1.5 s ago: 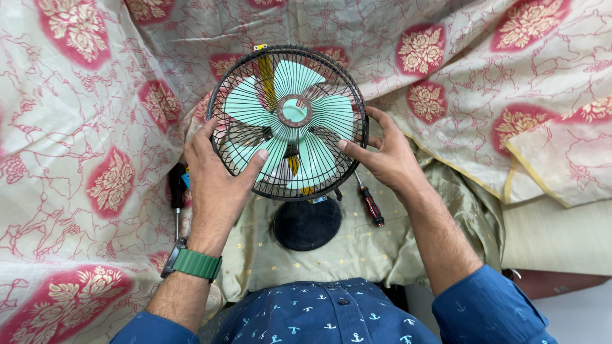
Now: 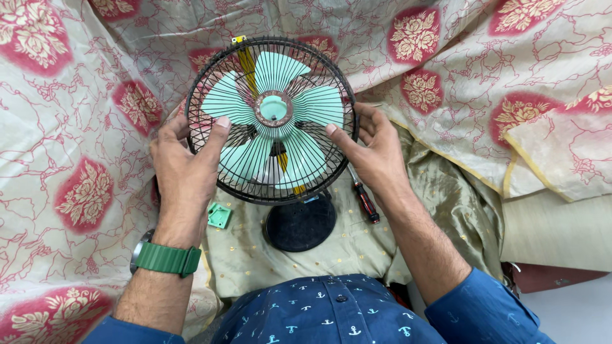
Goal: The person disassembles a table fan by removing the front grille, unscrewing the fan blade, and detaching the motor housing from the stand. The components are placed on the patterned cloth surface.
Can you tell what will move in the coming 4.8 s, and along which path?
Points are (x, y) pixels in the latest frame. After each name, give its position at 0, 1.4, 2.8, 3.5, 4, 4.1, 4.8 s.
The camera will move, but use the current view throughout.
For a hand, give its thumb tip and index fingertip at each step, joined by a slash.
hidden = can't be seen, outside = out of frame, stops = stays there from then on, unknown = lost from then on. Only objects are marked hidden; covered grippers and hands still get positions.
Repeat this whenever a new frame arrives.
black wire front fan grille: (273, 115) (398, 90) (282, 101) (279, 111) (276, 107) (282, 101) (438, 131)
left hand: (226, 121)/(184, 116) (245, 137)/(232, 123) (206, 147)/(210, 130) (199, 151)/(199, 138) (194, 154)/(192, 139) (199, 151)/(197, 134) (395, 204)/(403, 185)
right hand: (329, 127)/(351, 105) (492, 115)/(464, 129) (360, 101)/(358, 112) (350, 109)/(356, 124) (350, 111)/(354, 121) (373, 101)/(363, 117) (492, 129)/(436, 130)

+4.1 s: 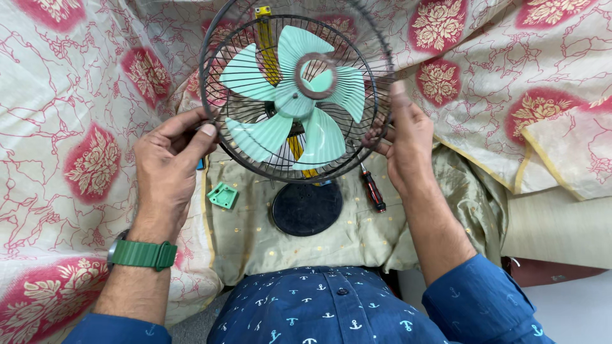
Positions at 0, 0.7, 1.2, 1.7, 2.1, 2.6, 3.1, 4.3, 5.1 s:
black wire front fan grille: (302, 81) (464, 127) (470, 154) (495, 139) (407, 113) (381, 108) (369, 106) (367, 111) (369, 90)
left hand: (210, 128)/(210, 109) (414, 200)/(426, 181) (414, 214)/(440, 201) (405, 141)/(385, 111) (348, 110)/(354, 92) (323, 98)/(330, 84) (310, 90)/(313, 64) (307, 105)/(311, 82) (305, 87)/(305, 64)
right hand: (400, 90)/(383, 106) (519, 130)/(456, 127) (531, 166)/(506, 139) (573, 193)/(560, 138) (467, 142)/(469, 122) (433, 130)/(441, 109) (434, 125)/(435, 95) (421, 122)/(426, 113) (427, 98)/(437, 91)

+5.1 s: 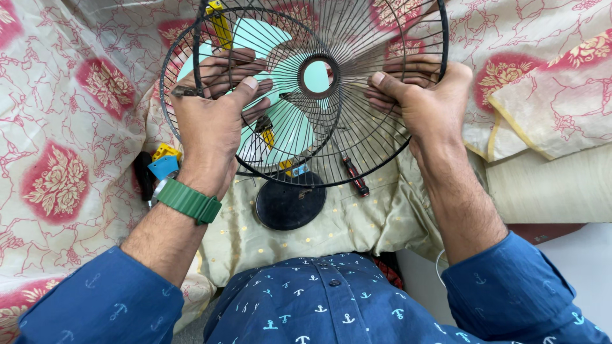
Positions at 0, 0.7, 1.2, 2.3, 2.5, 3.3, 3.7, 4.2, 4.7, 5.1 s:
black wire front fan grille: (318, 75) (295, 87) (300, 81) (310, 81) (312, 83) (313, 86) (309, 85) (312, 87) (320, 87) (320, 89)
left hand: (252, 80)/(249, 57) (231, 78)/(230, 63) (243, 93)/(239, 79) (256, 92)/(245, 82) (254, 90)/(242, 79) (253, 105)/(247, 90) (250, 90)/(240, 78) (247, 90)/(242, 83) (255, 99)/(252, 86) (254, 100)/(254, 91)
right hand: (378, 74)/(387, 66) (368, 91)/(362, 93) (395, 90)/(366, 96) (396, 96)/(375, 101) (397, 96)/(379, 102) (401, 90)/(379, 96) (392, 96)/(375, 102) (378, 105)/(375, 103) (391, 103)/(389, 101) (392, 102)/(392, 99)

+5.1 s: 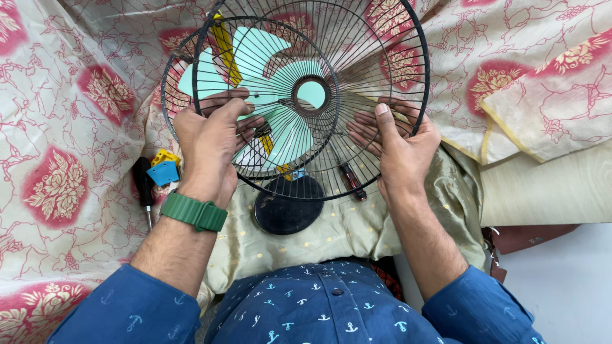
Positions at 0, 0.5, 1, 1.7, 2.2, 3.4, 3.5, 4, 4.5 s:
black wire front fan grille: (311, 93) (305, 90) (304, 92) (274, 68) (258, 55) (269, 72) (269, 71) (277, 71) (295, 74)
red and black screwdriver: (350, 178) (350, 178) (350, 178) (344, 167) (388, 106) (299, 178) (297, 178) (305, 167) (309, 167)
left hand: (244, 104)/(244, 95) (235, 96)/(234, 98) (243, 99)/(242, 98) (203, 100)/(224, 96) (228, 118)/(226, 97) (220, 125)/(218, 104) (219, 125)/(219, 106) (223, 125)/(223, 100) (240, 124)/(236, 101)
right hand: (382, 106)/(383, 102) (379, 107)/(379, 100) (419, 99)/(378, 102) (337, 168)/(343, 157) (386, 89)/(376, 76) (266, 157)/(243, 129) (263, 151)/(242, 129) (273, 137)/(245, 129) (275, 134)/(257, 131)

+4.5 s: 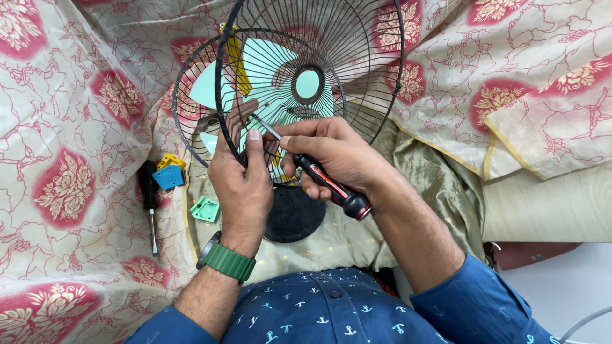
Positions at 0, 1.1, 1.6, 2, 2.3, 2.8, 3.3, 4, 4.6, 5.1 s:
black wire front fan grille: (308, 82) (316, 82) (319, 84) (325, 89) (328, 90) (320, 92) (302, 79) (307, 84) (303, 91) (332, 97)
red and black screwdriver: (317, 173) (339, 154) (330, 161) (333, 168) (334, 166) (344, 172) (339, 169) (337, 171) (339, 166) (330, 164)
left hand: (252, 129)/(249, 106) (259, 131)/(257, 111) (260, 128)/(260, 107) (270, 132)/(267, 114) (272, 135)/(269, 114) (267, 132)/(267, 115) (253, 118)/(250, 101) (255, 123)/(252, 107) (253, 128)/(249, 111) (273, 132)/(266, 114)
right hand: (286, 140)/(268, 136) (318, 125)/(283, 125) (302, 122)/(281, 131) (301, 130)/(289, 140) (301, 130)/(299, 150) (311, 142)/(310, 159) (304, 139)/(297, 148) (299, 140)/(287, 152) (302, 135)/(283, 147) (297, 126)/(286, 147)

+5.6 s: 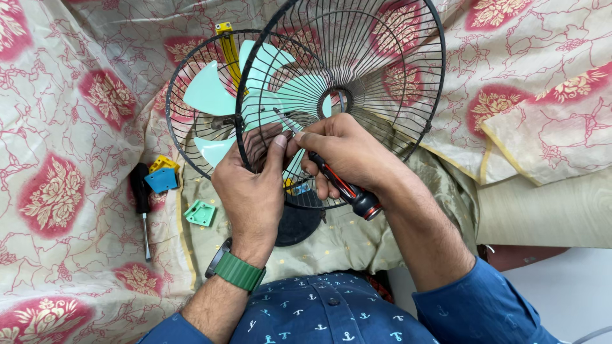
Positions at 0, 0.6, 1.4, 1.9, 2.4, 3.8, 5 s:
black wire front fan grille: (338, 99) (343, 105) (311, 87) (311, 87) (323, 91) (326, 93) (327, 112)
red and black screwdriver: (327, 170) (359, 185) (346, 180) (342, 174) (341, 177) (337, 169) (324, 85)
left hand: (280, 137)/(280, 127) (286, 137)/(285, 130) (262, 127)/(259, 117) (259, 125)/(255, 115) (267, 125)/(265, 117) (264, 126)/(258, 120) (275, 137)/(273, 136)
right hand: (301, 137)/(296, 154) (320, 155)/(341, 185) (314, 155)/(302, 155) (307, 140)/(287, 147) (307, 142)/(305, 167) (300, 134)/(282, 148) (320, 79)/(333, 57)

